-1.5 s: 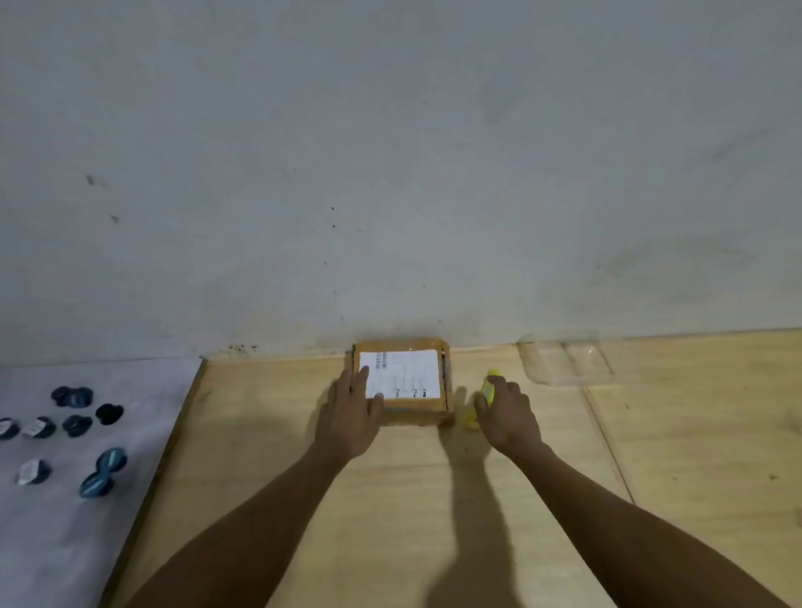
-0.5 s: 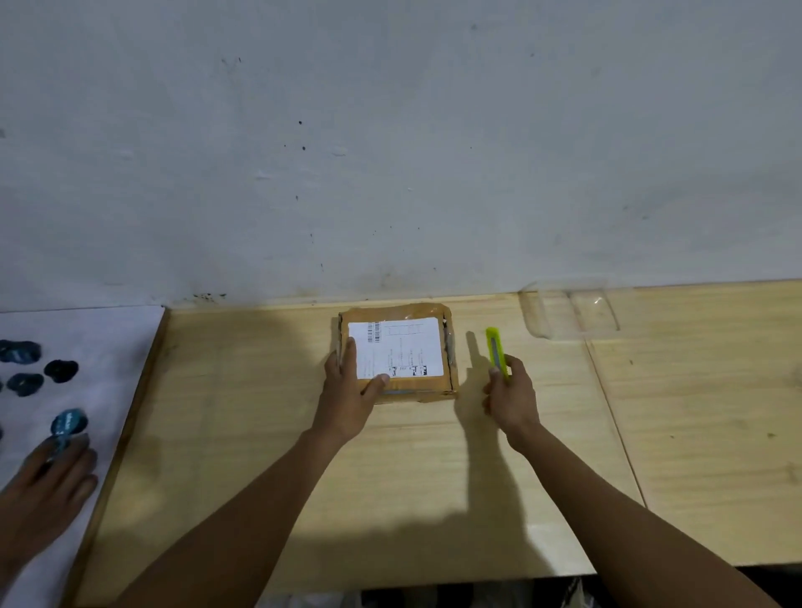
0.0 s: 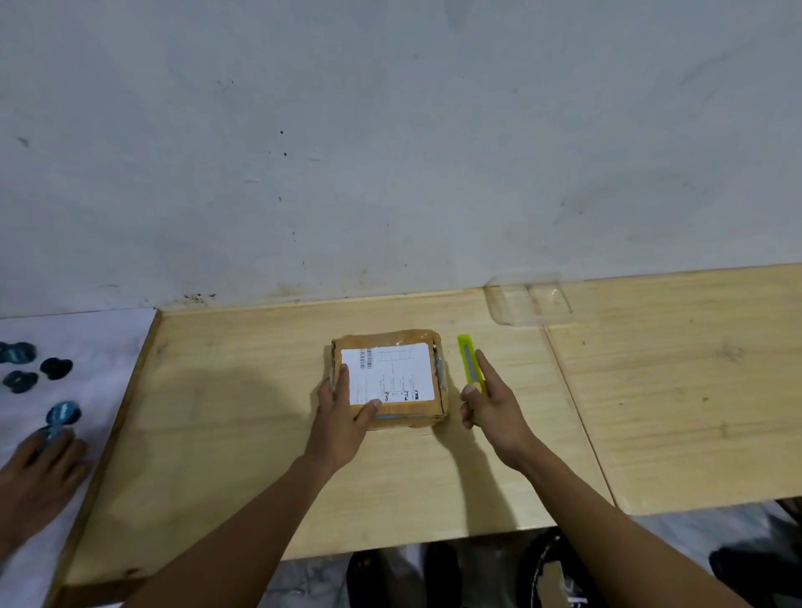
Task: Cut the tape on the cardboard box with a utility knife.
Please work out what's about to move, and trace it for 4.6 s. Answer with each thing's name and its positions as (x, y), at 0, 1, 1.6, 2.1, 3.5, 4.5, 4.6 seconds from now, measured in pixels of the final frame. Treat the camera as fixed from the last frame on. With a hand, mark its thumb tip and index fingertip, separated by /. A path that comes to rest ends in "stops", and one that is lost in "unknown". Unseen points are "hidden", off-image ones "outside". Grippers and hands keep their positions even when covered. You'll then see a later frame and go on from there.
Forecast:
yellow-green utility knife: (472, 367) (470, 382) (465, 374) (449, 378) (464, 380) (456, 368) (454, 368)
left hand: (374, 400)/(340, 364) (375, 402)/(340, 368) (376, 402)/(341, 368) (377, 401)/(341, 369) (377, 389)/(343, 361) (401, 409)/(349, 355) (396, 415)/(354, 352)
right hand: (469, 388)/(477, 349) (475, 392)/(474, 369) (465, 376)/(464, 357) (454, 380)/(446, 368) (473, 388)/(466, 368) (461, 372)/(453, 356) (460, 372)/(454, 356)

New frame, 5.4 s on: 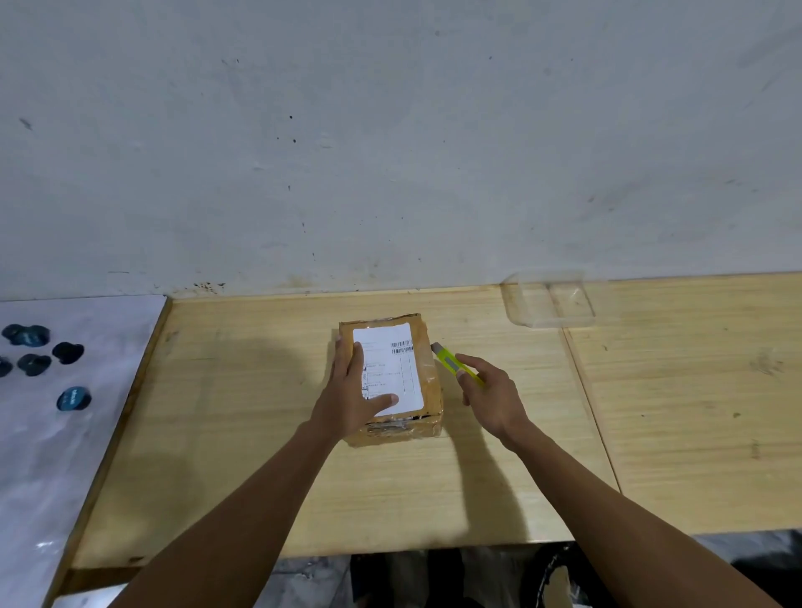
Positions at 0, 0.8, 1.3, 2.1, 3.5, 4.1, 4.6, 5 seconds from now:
yellow-green utility knife: (459, 367) (460, 363) (459, 360) (461, 370) (481, 382) (472, 404) stops
left hand: (395, 396)/(353, 342) (394, 398)/(351, 342) (395, 398)/(351, 341) (395, 398)/(353, 342) (407, 413)/(396, 357) (418, 417)/(384, 352) (390, 388)/(381, 352) (394, 390)/(385, 353)
right hand: (464, 370)/(454, 355) (468, 365)/(458, 352) (469, 363)/(458, 352) (467, 373)/(459, 360) (486, 386)/(480, 371) (481, 410)/(475, 392) (478, 409)/(473, 393) (474, 411)/(470, 395)

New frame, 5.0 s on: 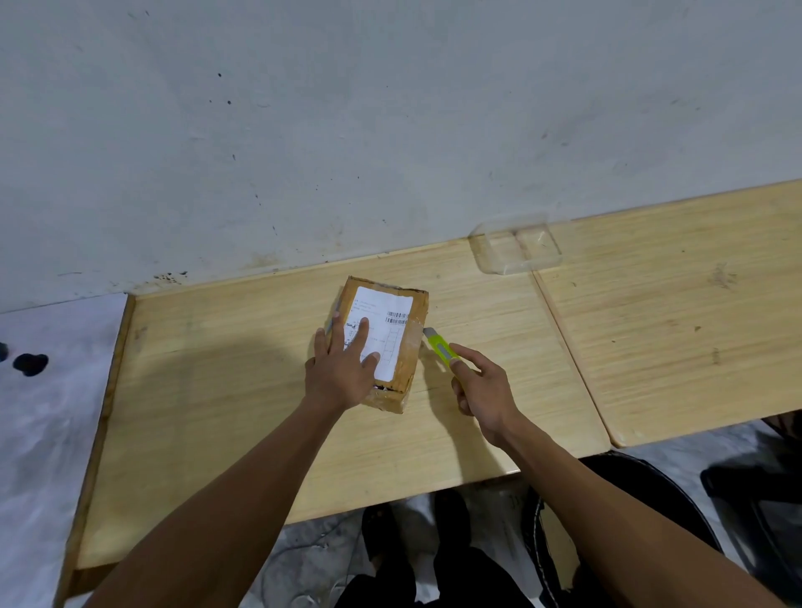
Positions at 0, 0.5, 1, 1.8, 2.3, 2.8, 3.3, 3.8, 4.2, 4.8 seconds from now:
brown cardboard box with white label: (377, 341) (378, 341) (375, 341) (364, 344) (349, 344) (346, 347) (345, 348) (345, 349) (348, 340) (367, 319)
yellow-green utility knife: (447, 355) (448, 367) (468, 358) (445, 324) (441, 326) (423, 327) (409, 347) (429, 364) (432, 372) (440, 377)
left hand: (374, 351)/(361, 317) (375, 353)/(361, 316) (398, 346)/(364, 317) (368, 375)/(362, 360) (359, 391)/(373, 356) (370, 381)/(345, 336) (371, 377)/(345, 334) (367, 389)/(342, 336) (348, 358)/(343, 341) (362, 367)/(356, 332)
right hand: (454, 358)/(448, 344) (456, 370)/(447, 356) (479, 361)/(467, 349) (453, 329)/(445, 314) (450, 330)/(441, 317) (426, 330)/(415, 314) (427, 353)/(416, 348) (432, 369)/(424, 352) (436, 381)/(431, 361) (443, 387)/(439, 365)

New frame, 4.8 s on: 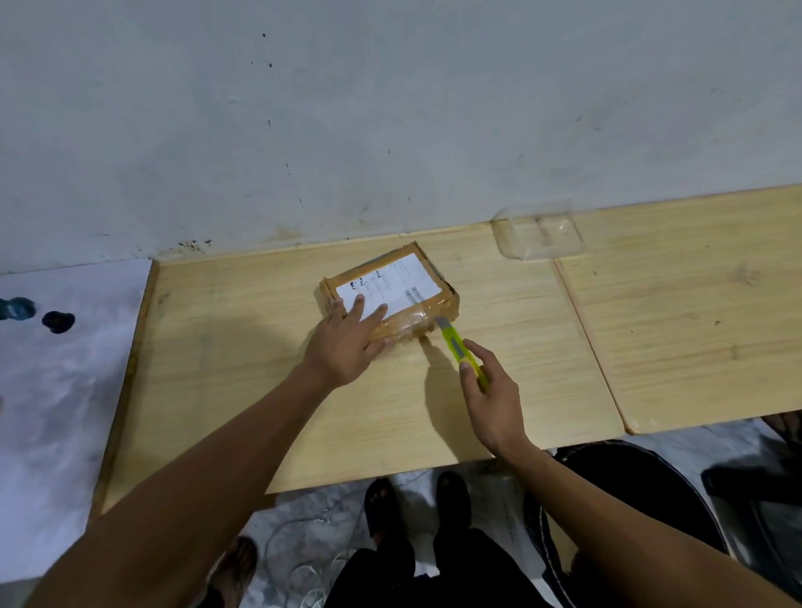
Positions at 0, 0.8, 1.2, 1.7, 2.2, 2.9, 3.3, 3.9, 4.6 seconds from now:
brown cardboard box with white label: (390, 295) (387, 283) (393, 282) (399, 292) (397, 292) (397, 292) (397, 293) (396, 292) (408, 296)
yellow-green utility knife: (462, 352) (448, 300) (459, 315) (470, 327) (452, 336) (449, 345) (473, 335) (495, 306) (494, 303)
left hand: (384, 341)/(378, 307) (391, 297)/(384, 280) (409, 316)/(398, 298) (405, 346)/(398, 305) (407, 346)/(398, 306) (409, 346)/(395, 304) (408, 347)/(394, 306) (392, 324)/(372, 294) (417, 338)/(383, 297)
right hand: (465, 363)/(462, 341) (453, 305)/(451, 290) (463, 320)/(459, 307) (472, 331)/(470, 317) (457, 338)/(453, 324) (455, 351)/(447, 337) (482, 339)/(475, 326) (500, 313)/(489, 325) (496, 310)/(489, 315)

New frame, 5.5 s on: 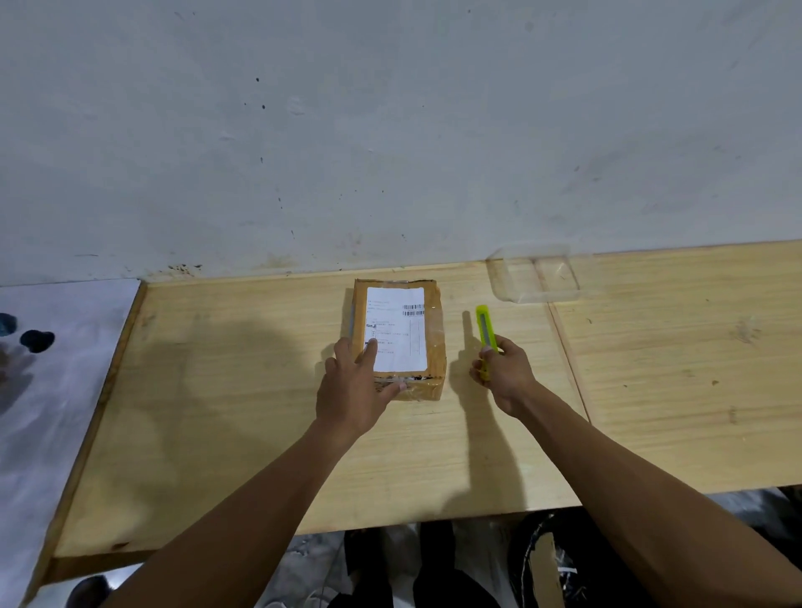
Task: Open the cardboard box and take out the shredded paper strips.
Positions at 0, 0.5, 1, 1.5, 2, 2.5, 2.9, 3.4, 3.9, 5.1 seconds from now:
yellow-green utility knife: (487, 336) (471, 284) (466, 291) stops
left hand: (404, 384)/(370, 341) (406, 382)/(372, 337) (405, 381)/(371, 338) (372, 382)/(348, 332) (403, 398)/(341, 353) (360, 401)/(338, 342) (363, 399)/(336, 343) (373, 389)/(343, 342) stops
right hand: (484, 350)/(481, 338) (473, 291)/(482, 286) (437, 303)/(441, 309) (436, 333)/(451, 320) (464, 365)/(459, 313) (435, 404)/(447, 375) (431, 379)/(426, 365) (439, 346)/(433, 348) (412, 400)/(408, 361) (388, 249)/(388, 253)

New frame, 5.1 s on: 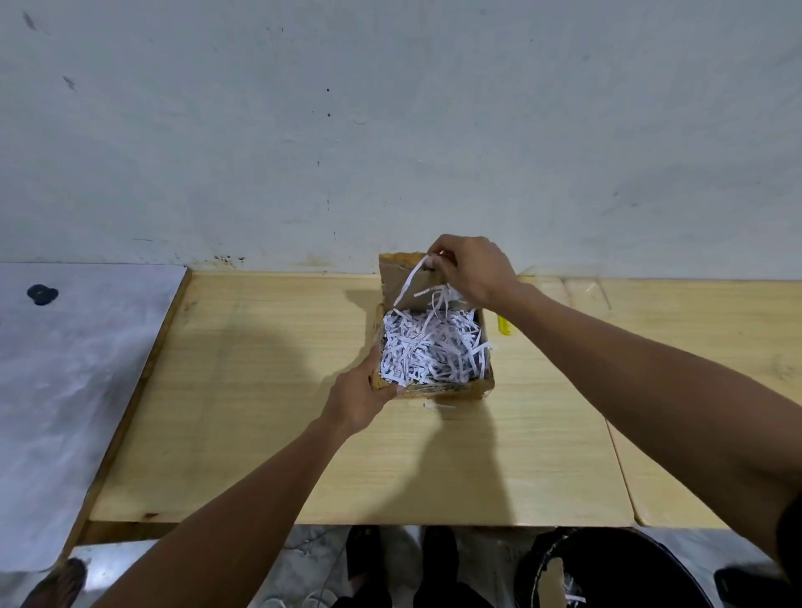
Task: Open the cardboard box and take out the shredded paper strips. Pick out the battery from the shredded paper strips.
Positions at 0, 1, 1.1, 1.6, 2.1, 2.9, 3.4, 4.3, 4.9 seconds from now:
brown cardboard box with white label: (434, 341) (432, 327) (434, 327) (431, 318) stops
bunch of white shredded paper strips: (432, 347) (432, 347) (432, 347) (432, 347) (440, 327) (440, 328) (440, 325) (568, 355) (656, 367)
left hand: (401, 385)/(374, 341) (402, 389)/(379, 343) (401, 389)/(380, 345) (394, 374)/(379, 337) (417, 376)/(415, 310) (421, 374)/(418, 331) (420, 370)/(421, 327) (517, 382)/(526, 331) (575, 410)/(574, 353)
right hand: (431, 255)/(429, 260) (435, 274)/(448, 229) (440, 270)/(454, 228) (460, 361)/(467, 323) (441, 376)/(444, 310) (430, 378)/(437, 329) (433, 375)/(437, 323) (546, 393)/(551, 351) (580, 413)/(587, 376)

